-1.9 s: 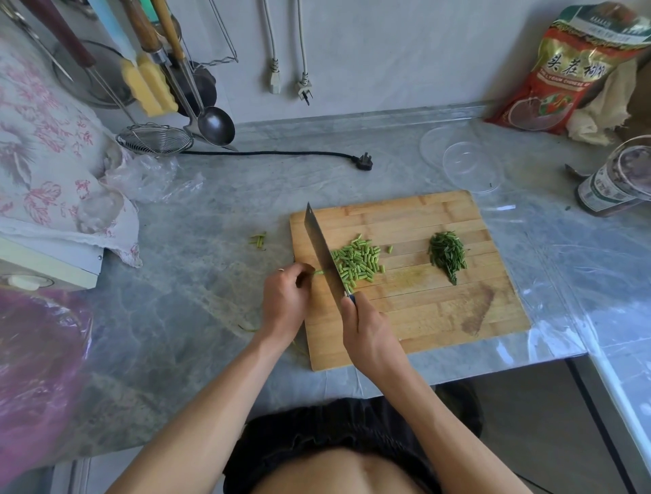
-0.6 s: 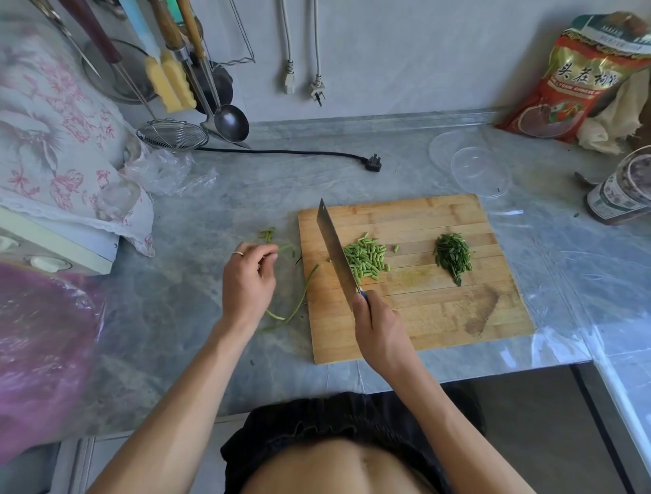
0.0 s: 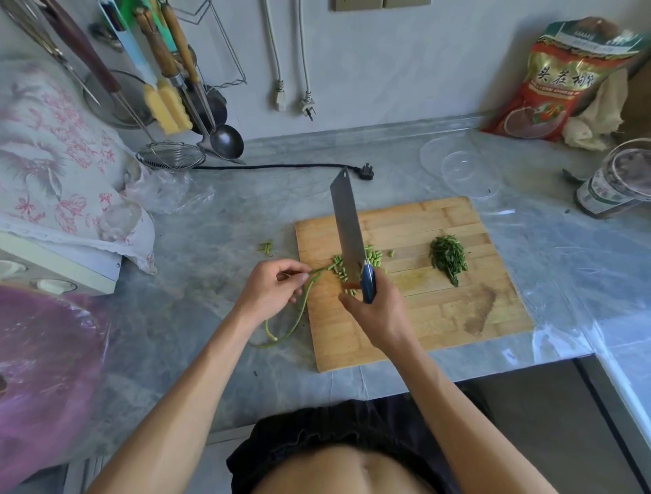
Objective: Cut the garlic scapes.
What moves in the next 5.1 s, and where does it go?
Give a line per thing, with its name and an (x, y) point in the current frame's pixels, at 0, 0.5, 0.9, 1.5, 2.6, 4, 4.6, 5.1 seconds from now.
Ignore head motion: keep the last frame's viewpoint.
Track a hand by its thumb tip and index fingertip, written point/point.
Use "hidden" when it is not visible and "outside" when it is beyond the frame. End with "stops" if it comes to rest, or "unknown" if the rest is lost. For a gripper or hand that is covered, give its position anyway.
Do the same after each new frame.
cleaver with blue handle: (351, 234) (327, 211) (349, 211) (343, 235) (321, 255) (326, 214) (333, 232) (337, 232)
bunch of long green garlic scapes: (301, 300) (303, 292) (298, 304) (300, 301) (297, 282) (301, 275) (292, 298) (290, 305)
left hand: (303, 275)/(311, 272) (304, 269)/(313, 267) (298, 273)/(303, 270) (309, 297)/(301, 290) (295, 283)/(299, 270) (292, 277)/(297, 265) (289, 284)/(292, 276) (297, 283)/(296, 281)
right hand: (340, 293)/(353, 280) (326, 272)/(337, 268) (351, 265)/(357, 250) (350, 285)/(359, 293) (334, 292)/(346, 308) (324, 264)/(327, 264) (335, 279)/(342, 285) (339, 281)/(343, 286)

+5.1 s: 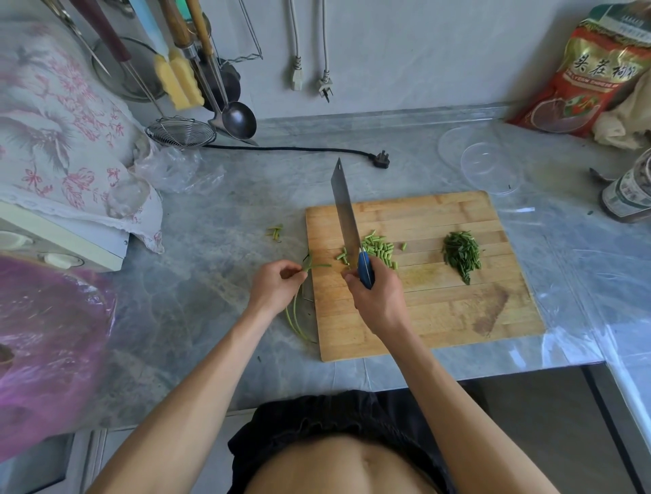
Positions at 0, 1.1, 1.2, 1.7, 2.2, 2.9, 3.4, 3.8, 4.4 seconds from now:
cleaver with blue handle: (349, 222) (343, 241) (342, 241) (341, 241) (333, 255) (332, 257) (330, 259) (335, 260) (329, 263)
bunch of long green garlic scapes: (296, 293) (296, 282) (287, 282) (297, 270) (309, 278) (309, 276) (311, 279) (316, 279) (318, 280)
left hand: (304, 271)/(303, 269) (293, 270)/(301, 260) (283, 265)/(287, 254) (303, 267)/(303, 272) (304, 277)/(311, 277) (311, 274)/(318, 272) (314, 280)/(321, 275) (315, 279)/(319, 275) (320, 279)/(327, 274)
right hand: (348, 273)/(352, 278) (349, 285)/(355, 299) (349, 285)/(355, 299) (349, 287)/(354, 300) (346, 291)/(348, 309) (346, 293)/(349, 311) (344, 297)/(350, 315) (355, 295)/(360, 319) (346, 299)/(348, 308)

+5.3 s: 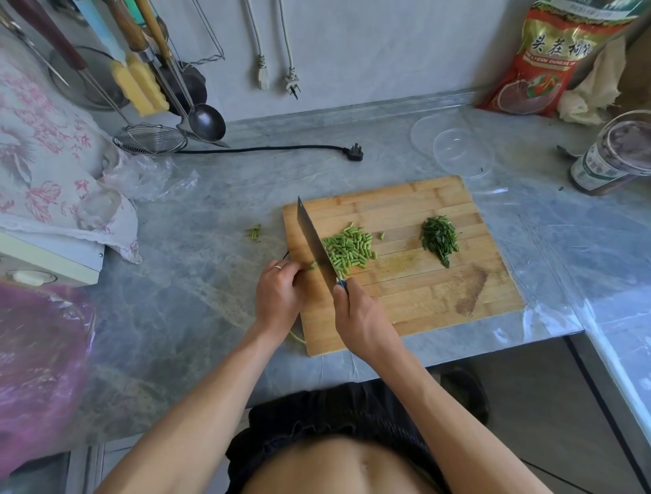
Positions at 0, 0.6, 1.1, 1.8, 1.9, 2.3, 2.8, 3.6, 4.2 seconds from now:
cleaver with blue handle: (319, 251) (308, 258) (313, 258) (311, 258) (309, 259) (306, 259) (327, 249) (307, 264) (319, 246)
right hand: (338, 287)/(344, 303) (325, 295)/(334, 306) (329, 292)/(331, 300) (330, 295)/(339, 311) (328, 296)/(339, 312) (320, 297)/(332, 307) (339, 286)/(339, 296) (322, 297)/(331, 307) (332, 284)/(336, 297)

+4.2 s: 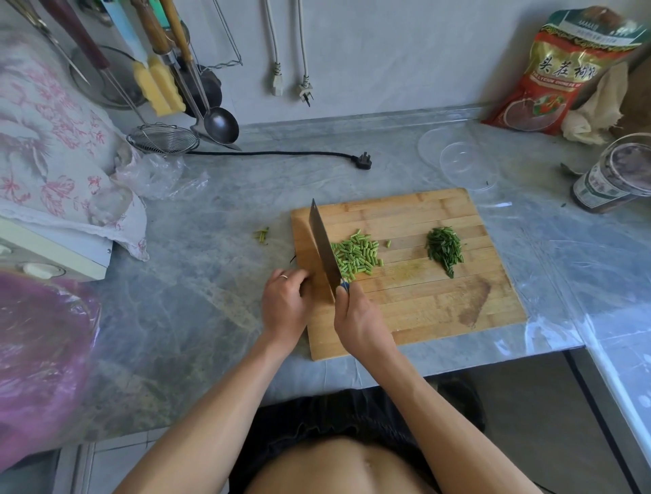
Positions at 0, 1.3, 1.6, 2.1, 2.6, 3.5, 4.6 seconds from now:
cleaver with blue handle: (327, 252) (323, 253) (319, 256) (321, 257) (311, 260) (307, 250) (310, 263)
right hand: (339, 290)/(341, 302) (340, 295)/(347, 310) (339, 293)/(348, 308) (340, 294)/(347, 312) (331, 298)/(341, 317) (320, 286)/(327, 299) (331, 301)/(342, 319)

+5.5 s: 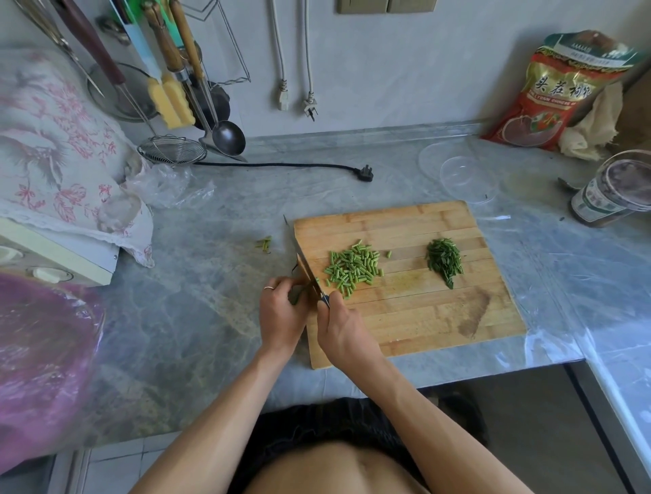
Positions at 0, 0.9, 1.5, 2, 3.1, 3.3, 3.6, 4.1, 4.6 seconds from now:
cleaver with blue handle: (306, 265) (323, 266) (315, 276) (316, 263) (311, 272) (308, 269) (308, 269) (327, 257) (316, 271)
right hand: (319, 302)/(328, 311) (341, 302)/(346, 319) (328, 310)/(338, 318) (329, 301)/(333, 309) (326, 307)/(334, 317) (320, 305)/(330, 313) (323, 299)/(329, 312) (339, 291)/(340, 309) (335, 307)/(346, 326)

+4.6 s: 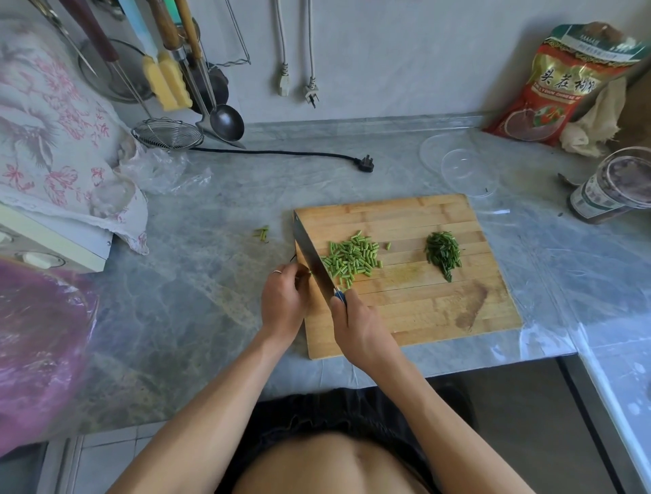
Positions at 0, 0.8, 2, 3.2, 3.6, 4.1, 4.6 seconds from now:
cleaver with blue handle: (315, 262) (319, 257) (306, 253) (321, 260) (324, 261) (316, 260) (309, 265)
left hand: (304, 275)/(308, 274) (305, 278)/(305, 273) (306, 279)/(309, 283) (293, 271)/(296, 267) (306, 279)/(305, 271) stops
right hand: (334, 298)/(345, 317) (337, 295)/(344, 310) (319, 291)/(327, 299) (340, 295)/(348, 315) (344, 296)/(354, 316) (336, 297)/(346, 313) (328, 301)/(339, 314)

